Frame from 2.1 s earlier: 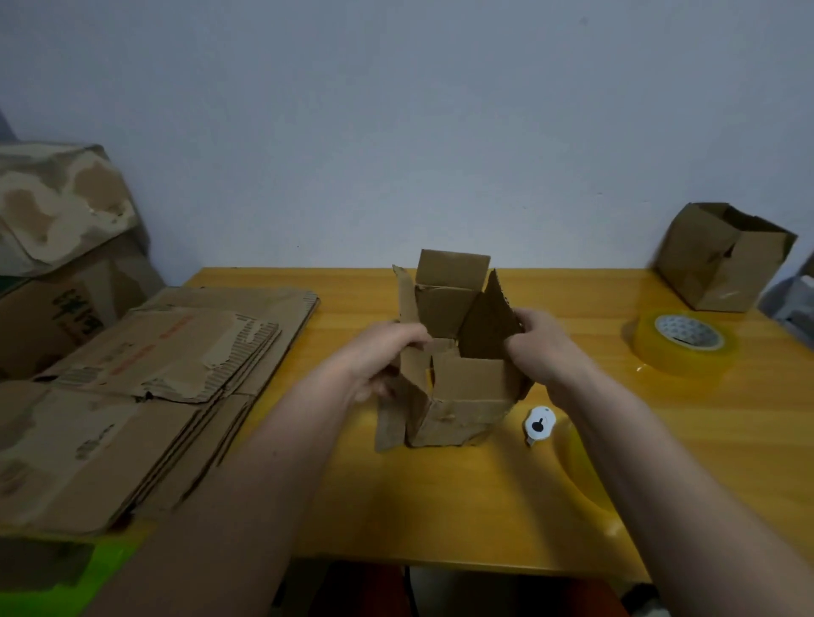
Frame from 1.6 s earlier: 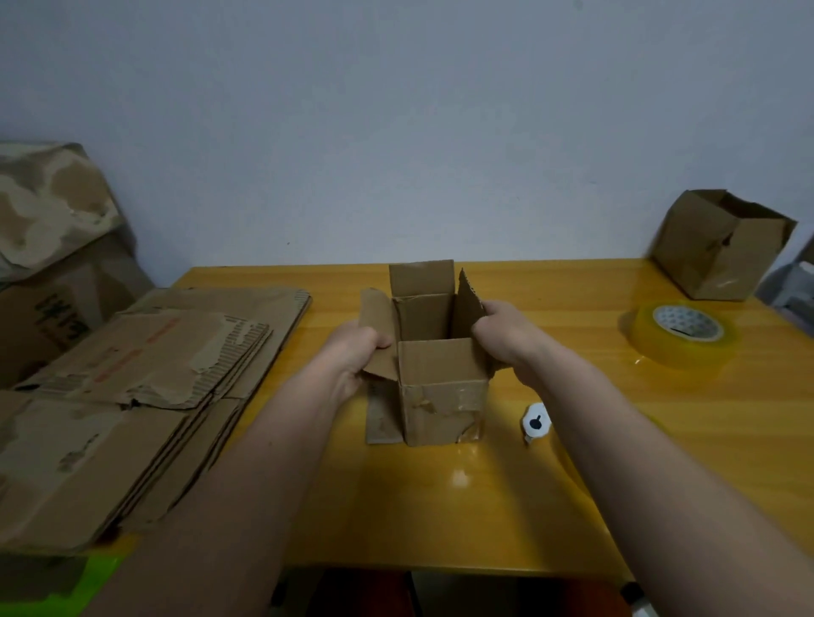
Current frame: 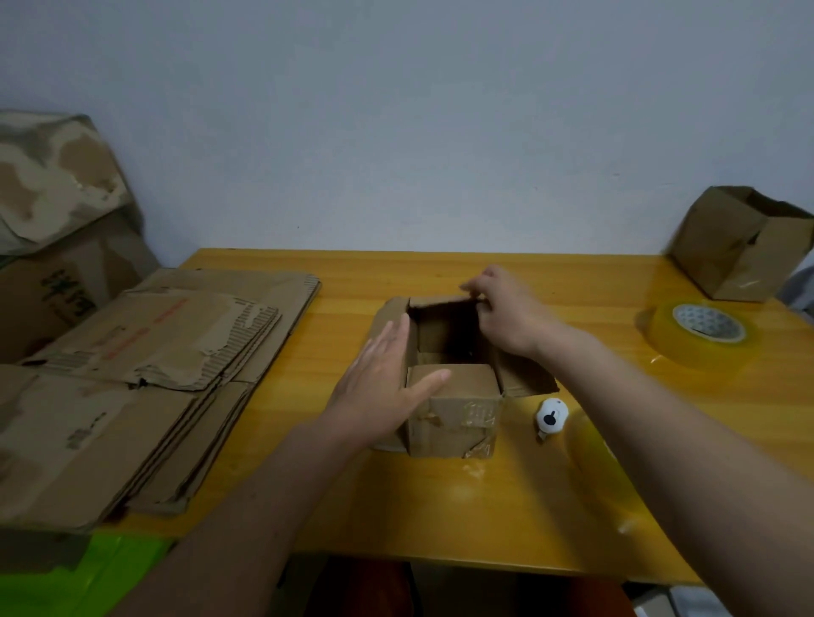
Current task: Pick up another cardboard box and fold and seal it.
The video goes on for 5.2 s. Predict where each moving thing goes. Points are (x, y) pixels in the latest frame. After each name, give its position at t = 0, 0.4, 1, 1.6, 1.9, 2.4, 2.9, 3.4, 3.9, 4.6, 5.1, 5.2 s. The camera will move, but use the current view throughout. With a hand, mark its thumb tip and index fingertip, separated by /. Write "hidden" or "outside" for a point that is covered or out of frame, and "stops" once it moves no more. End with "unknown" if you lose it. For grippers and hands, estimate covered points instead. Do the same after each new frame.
small brown cardboard box with blue print: (452, 373) (453, 374) (456, 373) (457, 374) (454, 372) (454, 379) (443, 397) (461, 398) (463, 395) (467, 393) stops
yellowish tape roll with green core: (613, 463) (613, 463) (613, 463) (613, 463) (613, 463) (613, 463) (613, 463) (613, 463) (613, 463) (678, 432) (557, 368) (550, 363)
left hand: (447, 369)/(406, 309) (443, 368)/(389, 313) (460, 370)/(437, 308) (465, 380)/(445, 327) (461, 380)/(443, 327) (472, 449)/(458, 357) (506, 430)/(475, 354) (534, 409)/(494, 318) (530, 387)/(494, 323) (502, 369)/(494, 318) (461, 339)/(481, 328) (467, 338)/(476, 332)
right hand: (477, 300)/(459, 277) (467, 327)/(458, 305) (473, 325)/(458, 304) (517, 291)/(503, 277) (466, 333)/(463, 307) (469, 349)/(455, 317) (488, 339)/(486, 338) (502, 332)/(505, 309) (578, 352)/(571, 333) (641, 468)/(640, 448) (558, 410)/(551, 380) (558, 403)/(551, 372)

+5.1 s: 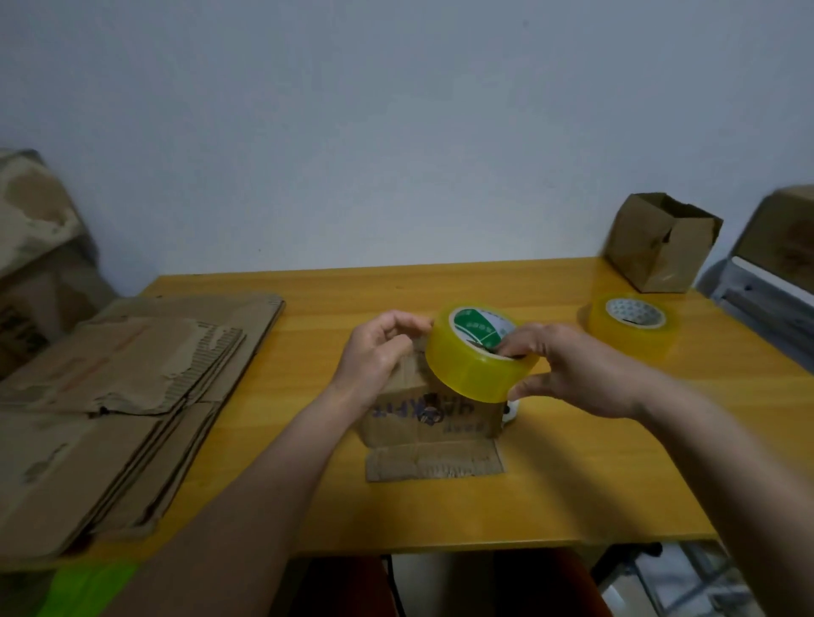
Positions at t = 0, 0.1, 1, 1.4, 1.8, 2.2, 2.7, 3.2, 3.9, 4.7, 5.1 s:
small brown cardboard box with blue print: (430, 402) (430, 402) (430, 402) (430, 402) (430, 402) (430, 402) (431, 389) (442, 384) (443, 380) (390, 366) (408, 334)
yellowish tape roll with green core: (481, 352) (478, 350) (441, 301) (437, 305) (438, 305) (427, 312) (429, 309) (475, 302) (542, 311) (496, 370) (455, 382)
left hand: (412, 340)/(429, 329) (418, 339)/(425, 333) (368, 320)/(376, 322) (330, 346)/(338, 345) (335, 333)/(341, 345) (359, 346)/(359, 368) (433, 384)/(384, 308) (430, 390)/(385, 312) (432, 380)/(389, 312) (490, 395)/(450, 309) (411, 362)/(431, 314)
right hand: (497, 394)/(492, 370) (498, 388)/(491, 363) (462, 315)/(463, 276) (464, 309)/(465, 282) (463, 304)/(464, 281) (447, 311)/(448, 300) (450, 308)/(453, 295) (494, 293)/(496, 264) (572, 291)/(520, 250) (481, 362)/(479, 315) (455, 365)/(459, 351)

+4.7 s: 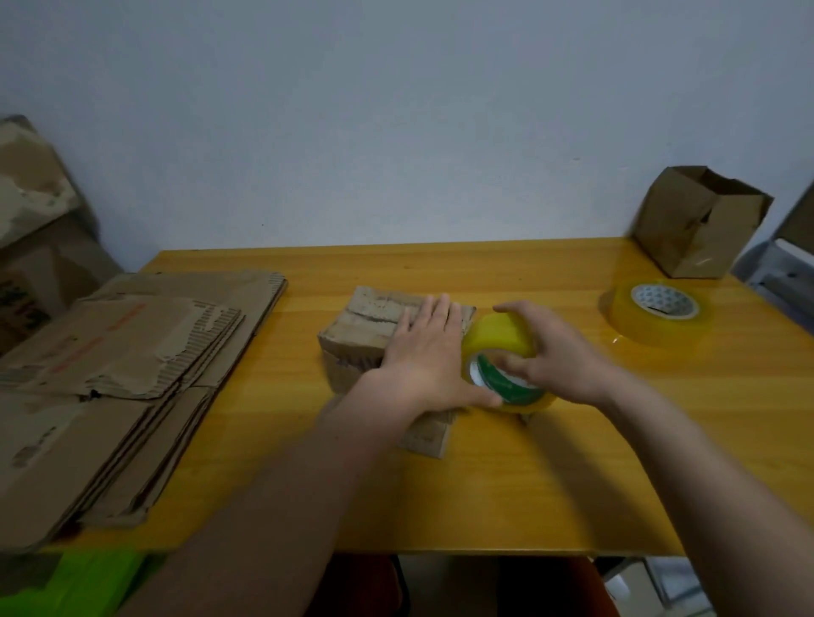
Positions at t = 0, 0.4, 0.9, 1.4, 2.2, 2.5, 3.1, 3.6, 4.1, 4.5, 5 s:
small brown cardboard box with blue print: (392, 356) (412, 322) (430, 323) (434, 322) (428, 321) (435, 321) (436, 320) (437, 322) stops
yellowish tape roll with green core: (506, 364) (461, 377) (466, 436) (458, 431) (461, 435) (460, 435) (460, 435) (452, 447) (454, 456) (460, 442) (494, 451)
small white box cutter: (516, 409) (516, 409) (519, 401) (521, 395) (461, 349) (528, 362) hidden hidden hidden hidden (527, 393)
left hand: (499, 392)/(458, 296) (414, 352)/(438, 300) (456, 343)/(443, 301) (466, 372)/(446, 299) (465, 380)/(449, 306) (465, 379)/(449, 302) (461, 371)/(449, 303) (446, 352)/(435, 279) (460, 388)/(453, 364) (442, 374)/(442, 372) (415, 407)/(415, 402)
right hand: (491, 356)/(490, 303) (461, 361)/(466, 344) (455, 392)/(469, 425) (533, 400)/(510, 379) (463, 356)/(445, 339) (521, 367)/(516, 351) (450, 367)/(449, 374) (458, 383)/(461, 383) (466, 364)/(460, 389) (479, 353)/(471, 350) (469, 488)/(496, 467)

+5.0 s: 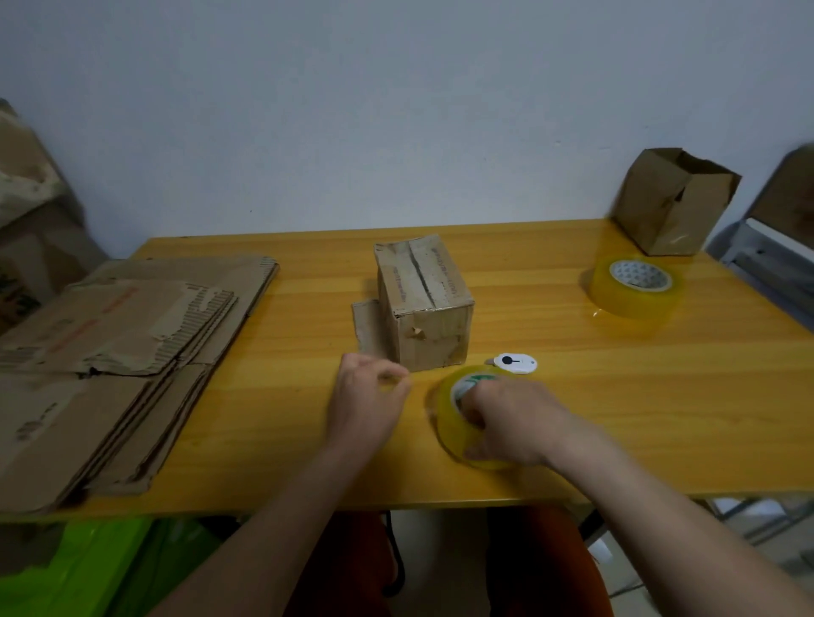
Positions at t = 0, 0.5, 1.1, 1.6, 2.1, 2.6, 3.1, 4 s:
left hand: (406, 376)/(406, 371) (408, 313)/(405, 294) (404, 321)/(403, 305) (406, 321)/(409, 314) (409, 317)/(420, 303) (408, 318)/(416, 306) (417, 317)/(415, 305) (423, 408)/(440, 387)
right hand: (458, 445)/(482, 423) (422, 317)/(424, 293) (428, 293)/(411, 284) (418, 281)/(410, 279) (418, 281)/(408, 277) (410, 253)/(411, 253) (432, 248)/(445, 229) (466, 468)/(464, 431)

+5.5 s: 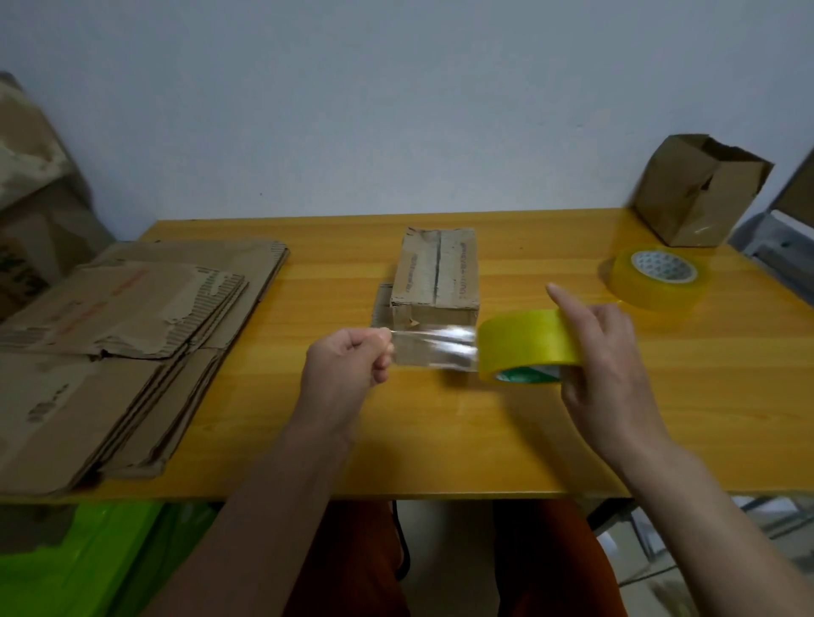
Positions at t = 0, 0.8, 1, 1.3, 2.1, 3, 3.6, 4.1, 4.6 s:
small brown cardboard box with blue print: (435, 295) (435, 295) (435, 295) (427, 288) (491, 302) (493, 295) stops
yellowish tape roll with green core: (530, 345) (513, 342) (507, 341) (468, 360) (442, 384) (450, 393) stops
small white box cutter: (534, 352) (534, 352) (534, 352) (534, 352) (539, 299) (450, 285) (466, 282) (467, 322) (511, 374)
left hand: (378, 335)/(387, 337) (383, 302)/(382, 327) (364, 312)/(353, 295) (419, 284)/(390, 271) (440, 322)/(452, 257) (470, 374)/(459, 363) (436, 325)/(433, 307) (425, 315)/(428, 290) (437, 331)/(426, 282)
right hand: (570, 368)/(549, 288) (532, 332)/(505, 267) (520, 334)/(496, 273) (472, 350)/(458, 297) (520, 302)/(514, 312) (437, 291)/(444, 298) (465, 287)/(452, 279) (469, 332)/(455, 316) (508, 382)/(510, 372)

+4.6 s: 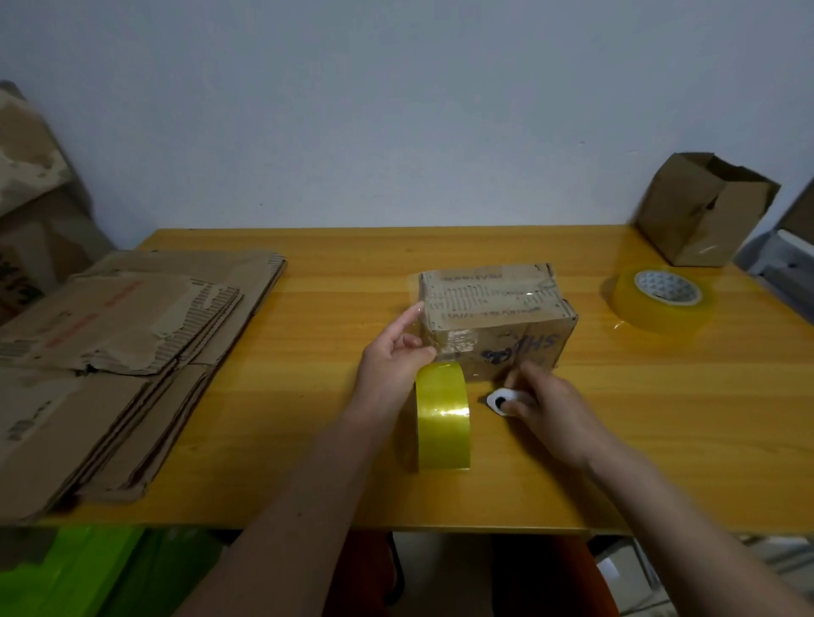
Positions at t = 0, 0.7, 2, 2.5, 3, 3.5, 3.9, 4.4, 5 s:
small brown cardboard box with blue print: (493, 318) (496, 316) (491, 319) (491, 319) (491, 319) (485, 317) (401, 328) (352, 323) (359, 320)
yellowish tape roll with green core: (441, 415) (435, 424) (451, 412) (453, 419) (439, 419) (470, 430) stops
left hand: (433, 352)/(422, 301) (447, 361)/(415, 336) (465, 393)/(414, 329) (438, 360)/(436, 364) (305, 313)/(333, 329) (446, 242)/(443, 253) (377, 296)/(353, 324) (372, 318)/(365, 279) (387, 380)/(356, 289)
right hand: (506, 406)/(508, 396) (441, 324)/(423, 300) (449, 327)/(465, 350) (441, 335)/(438, 339) (434, 472)/(412, 418) (494, 313)/(530, 280) (441, 270)/(417, 291) (371, 269)/(362, 273) (372, 349)/(367, 288)

